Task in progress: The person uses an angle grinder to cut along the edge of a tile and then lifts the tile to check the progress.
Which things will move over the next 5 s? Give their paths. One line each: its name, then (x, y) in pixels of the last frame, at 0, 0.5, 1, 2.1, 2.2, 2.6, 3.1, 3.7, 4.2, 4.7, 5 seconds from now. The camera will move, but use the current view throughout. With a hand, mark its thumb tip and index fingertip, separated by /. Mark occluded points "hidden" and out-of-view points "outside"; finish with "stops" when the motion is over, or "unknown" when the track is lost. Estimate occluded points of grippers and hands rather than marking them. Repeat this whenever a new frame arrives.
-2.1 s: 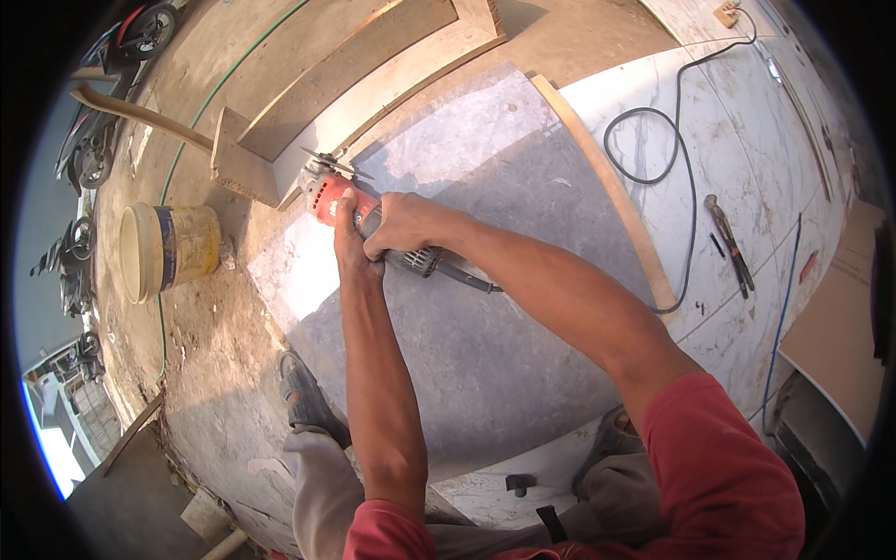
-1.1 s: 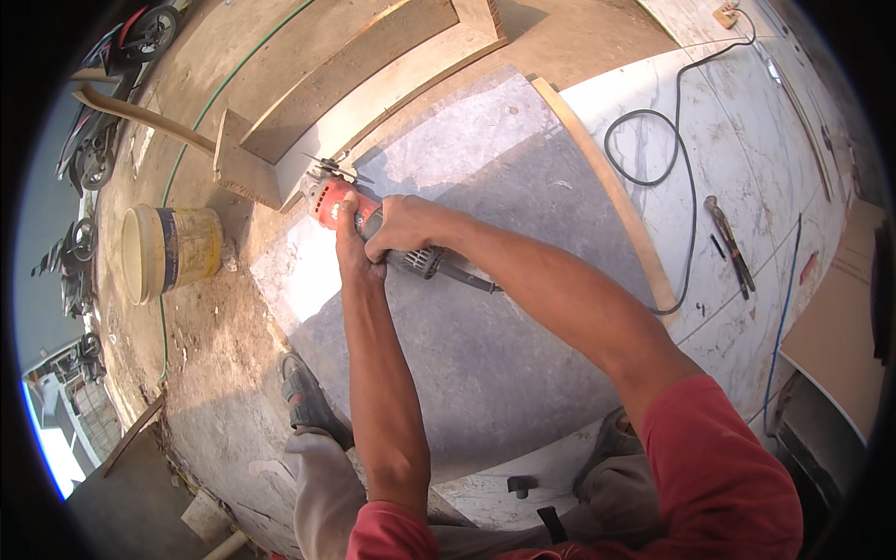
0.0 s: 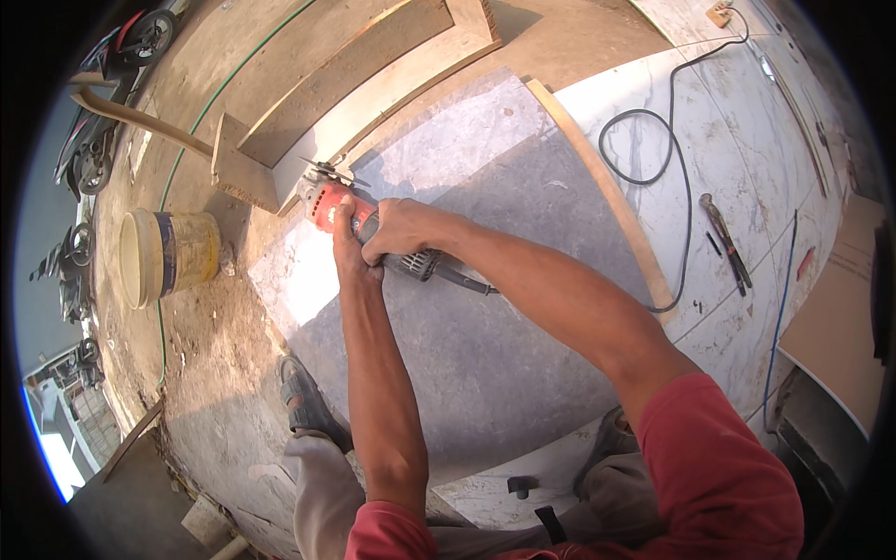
red and black corded angle grinder: (364, 220) (353, 222) (353, 221) (354, 221) (356, 224) (354, 221) (351, 225) (347, 226) stops
right hand: (378, 263)/(397, 232) (361, 266)/(386, 230) (357, 267)/(383, 240) (358, 268)/(383, 239) (359, 270)/(384, 239) (357, 269)/(382, 241) (354, 273)/(379, 247) (348, 269)/(372, 259) (348, 270)/(372, 262) (341, 274)/(369, 251) (340, 272)/(369, 243)

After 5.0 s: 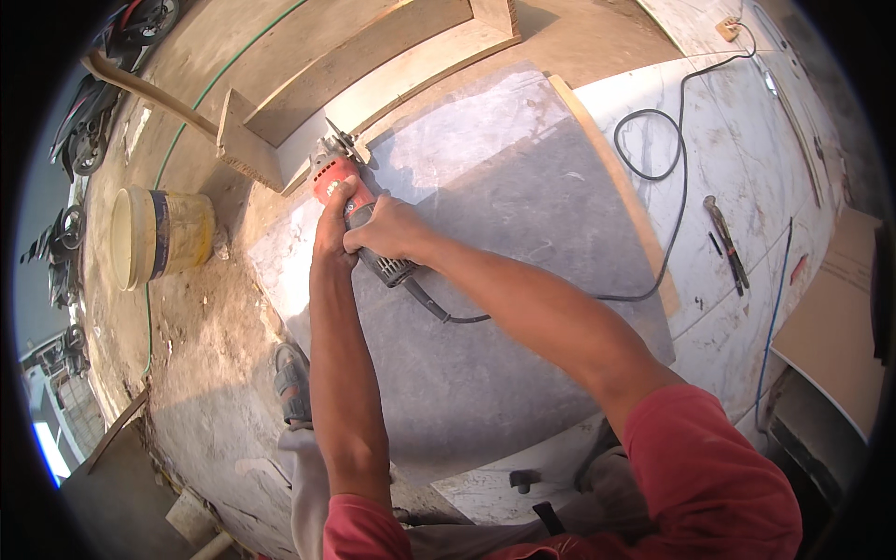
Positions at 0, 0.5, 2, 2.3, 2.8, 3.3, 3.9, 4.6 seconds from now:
red and black corded angle grinder: (358, 207) (367, 199) (370, 198) stops
right hand: (353, 250)/(381, 224) (367, 246)/(387, 230) (370, 243)/(393, 233) (373, 242)/(395, 233) stops

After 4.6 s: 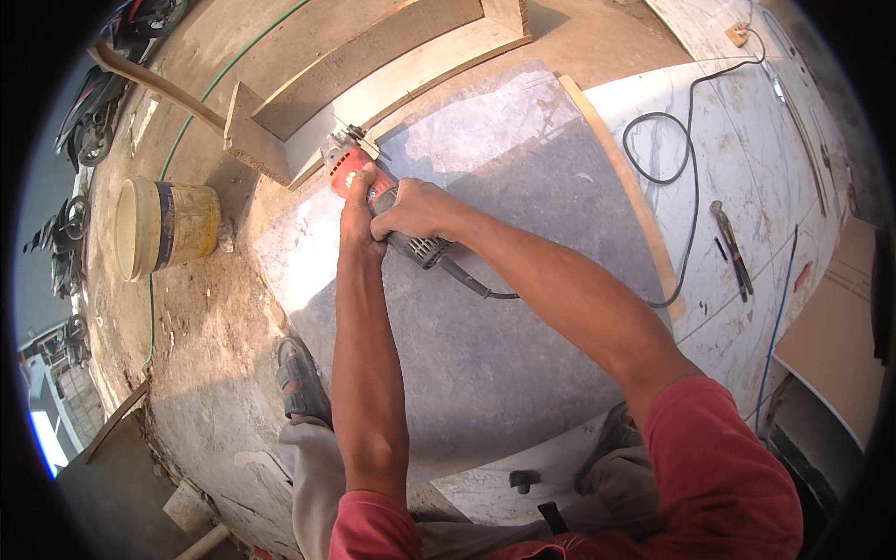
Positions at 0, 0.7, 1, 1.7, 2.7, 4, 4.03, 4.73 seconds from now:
right hand: (384, 234)/(406, 226) (388, 230)/(409, 225) (386, 233)/(409, 222) (388, 231)/(410, 221) (388, 228)/(409, 217) (392, 231)/(414, 199) stops

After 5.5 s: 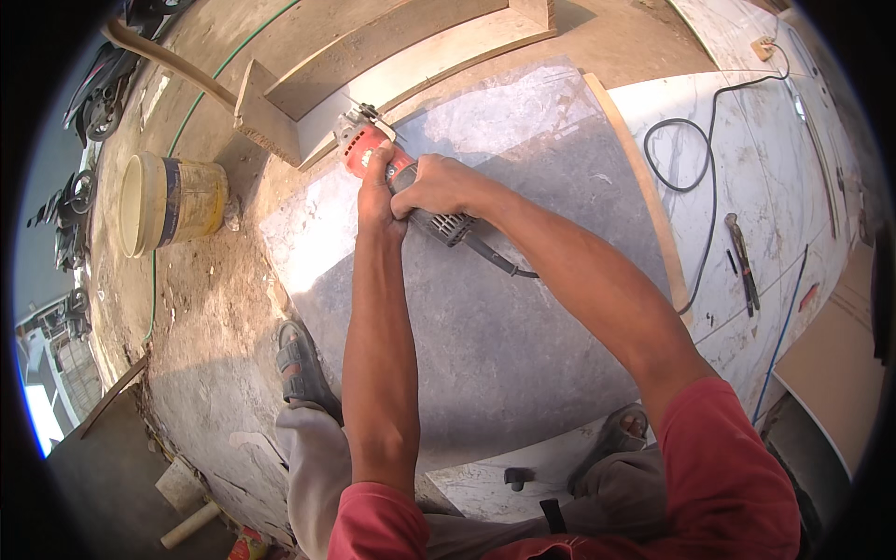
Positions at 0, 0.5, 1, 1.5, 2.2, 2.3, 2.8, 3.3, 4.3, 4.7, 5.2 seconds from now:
right hand: (406, 215)/(427, 204) (406, 215)/(427, 204) (406, 216)/(431, 189) (406, 216)/(427, 204) (414, 219)/(436, 187) (415, 217)/(437, 186) (419, 216)/(438, 188) (419, 215)/(438, 190) (429, 210)/(442, 183) stops

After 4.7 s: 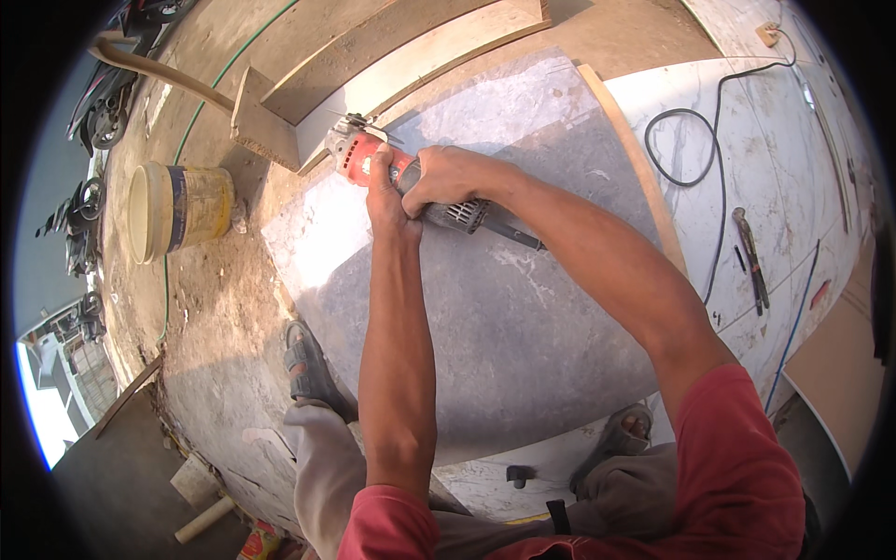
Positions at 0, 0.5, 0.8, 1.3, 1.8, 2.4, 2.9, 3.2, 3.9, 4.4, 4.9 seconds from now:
red and black corded angle grinder: (403, 169) (403, 169) (403, 170) (403, 172) (404, 173) (403, 173) (406, 178) (404, 183) (387, 199) (375, 199) (374, 199)
left hand: (383, 147)/(394, 152) (383, 148)/(394, 152) (383, 148)/(394, 153) (384, 150)/(393, 153) (384, 152)/(394, 153) (384, 153)/(396, 156) (385, 156)/(396, 159) (382, 164)/(394, 165) (366, 178)/(378, 176) (370, 174)/(382, 179) (371, 171)/(383, 179)
right hand: (421, 213)/(436, 185) (421, 214)/(436, 185) (420, 214)/(436, 187) (419, 217)/(436, 190) (420, 218)/(438, 194) (422, 218)/(440, 202) (423, 221)/(438, 192) (421, 228)/(436, 191) (392, 247)/(416, 201) (363, 242)/(397, 211) (362, 241)/(387, 226)

